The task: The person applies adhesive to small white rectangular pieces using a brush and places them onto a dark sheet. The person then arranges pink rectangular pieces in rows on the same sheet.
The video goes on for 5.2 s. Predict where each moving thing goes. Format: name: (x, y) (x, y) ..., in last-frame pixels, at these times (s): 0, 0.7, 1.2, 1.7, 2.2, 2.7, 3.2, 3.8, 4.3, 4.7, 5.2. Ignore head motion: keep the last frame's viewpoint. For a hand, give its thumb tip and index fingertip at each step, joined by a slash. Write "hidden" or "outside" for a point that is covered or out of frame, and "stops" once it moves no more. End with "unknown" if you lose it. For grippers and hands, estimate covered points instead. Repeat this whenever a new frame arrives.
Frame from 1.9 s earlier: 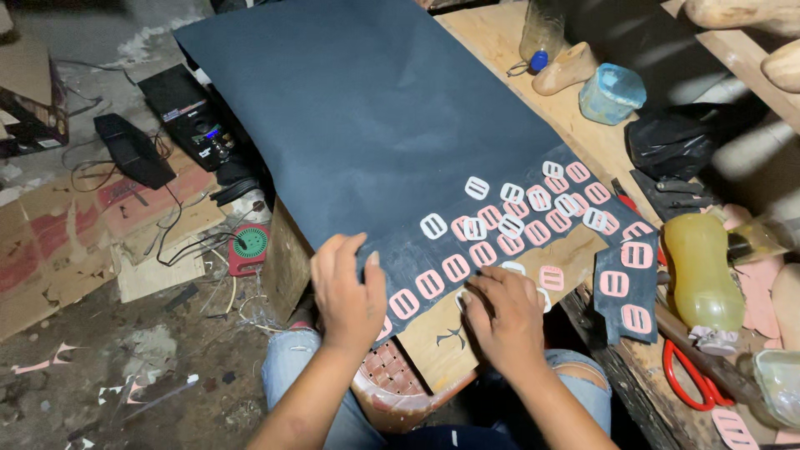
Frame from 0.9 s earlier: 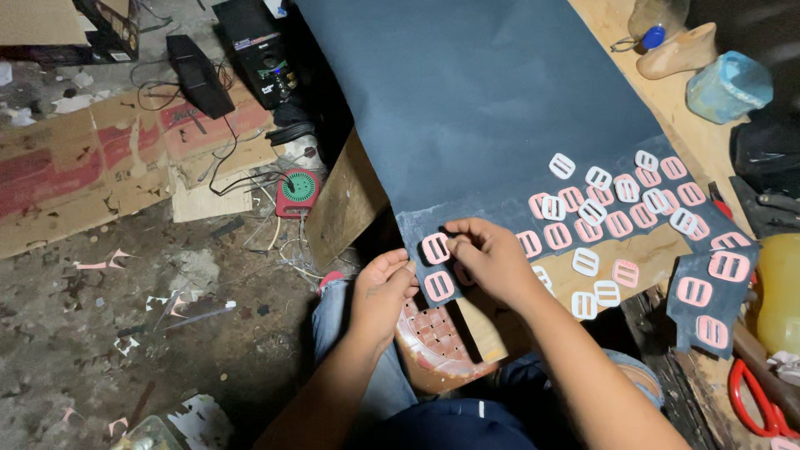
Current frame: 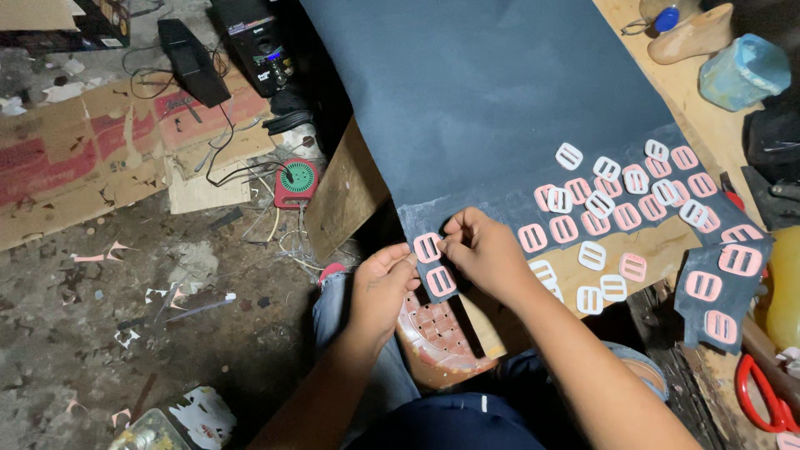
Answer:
pink and white slotted buckle piece: (542, 273) (542, 273) (537, 272) (532, 272) (497, 294) (474, 288) (465, 290) (450, 234) stops
left hand: (413, 257)/(420, 249) (411, 256)/(415, 248) (418, 250)/(415, 241) (416, 243)/(411, 238) (478, 291)/(481, 277) (455, 304)/(461, 295) (448, 302)/(455, 294) (410, 255)/(386, 239) (410, 257)/(391, 241) (409, 257)/(390, 241) (435, 262)/(442, 235)
right hand: (442, 243)/(453, 233) (441, 240)/(453, 231) (512, 238)/(519, 233) (527, 290)/(549, 270) (504, 307)/(506, 292) (509, 291)/(518, 283) (483, 290)/(481, 277) (462, 229)/(467, 229) stops

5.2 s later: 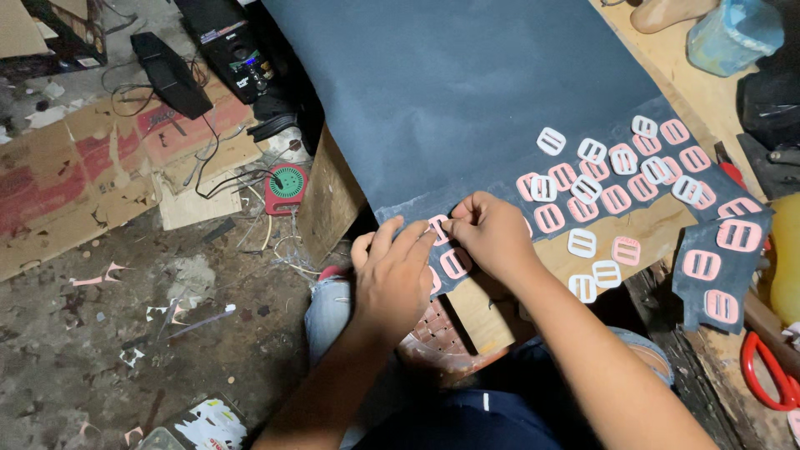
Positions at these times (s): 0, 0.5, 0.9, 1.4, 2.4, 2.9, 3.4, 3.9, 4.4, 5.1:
pink and white slotted buckle piece: (439, 229) (440, 228) (440, 228) (440, 228) (440, 228) (460, 284) (481, 322) stops
pink and white slotted buckle piece: (529, 307) (529, 307) (527, 307) (528, 307) (519, 279) (534, 311) (525, 292) (493, 262) (437, 228) (438, 230)
pink and white slotted buckle piece: hidden hidden (531, 309) (533, 309) (512, 261) (494, 301) stops
left hand: (424, 261)/(428, 232) (437, 251)/(438, 225) (436, 247)/(440, 228) (437, 246)/(434, 227) (432, 241)/(434, 225) (444, 274)/(448, 272) (461, 311)/(469, 289) (459, 297)/(460, 279) (386, 258)/(382, 242) (390, 258)/(385, 241)
right hand: (448, 223)/(459, 223) (477, 221)/(491, 220) (540, 305)/(550, 285) (524, 314)/(537, 299) (532, 283)/(530, 269) (532, 308)/(526, 307) (540, 280)/(533, 282) (509, 262)/(509, 257) (450, 222)/(453, 225) (451, 224)/(454, 229)

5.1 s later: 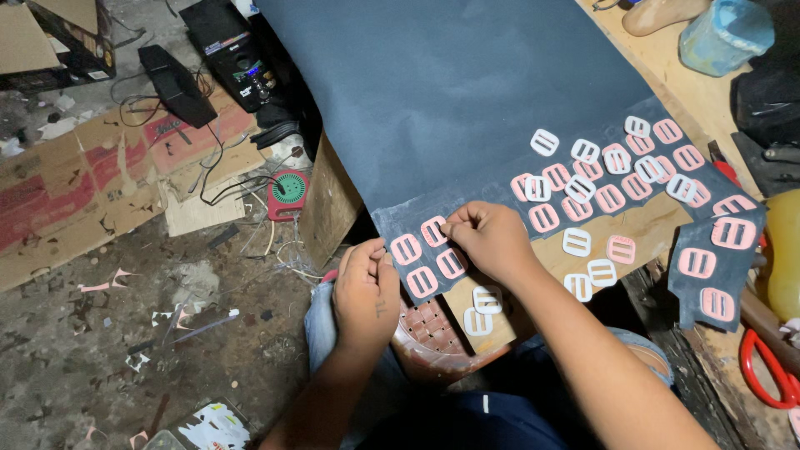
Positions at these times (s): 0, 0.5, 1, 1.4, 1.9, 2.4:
left hand: (387, 259)/(382, 243) (430, 265)/(430, 230) (448, 241)/(440, 218) (463, 219)/(454, 190) (455, 221)/(451, 194) (455, 221)/(452, 194)
right hand: (447, 225)/(451, 231) (444, 224)/(451, 228) (466, 221)/(483, 189) (471, 222)/(493, 182) (467, 229)/(488, 192) (469, 229)/(489, 193)

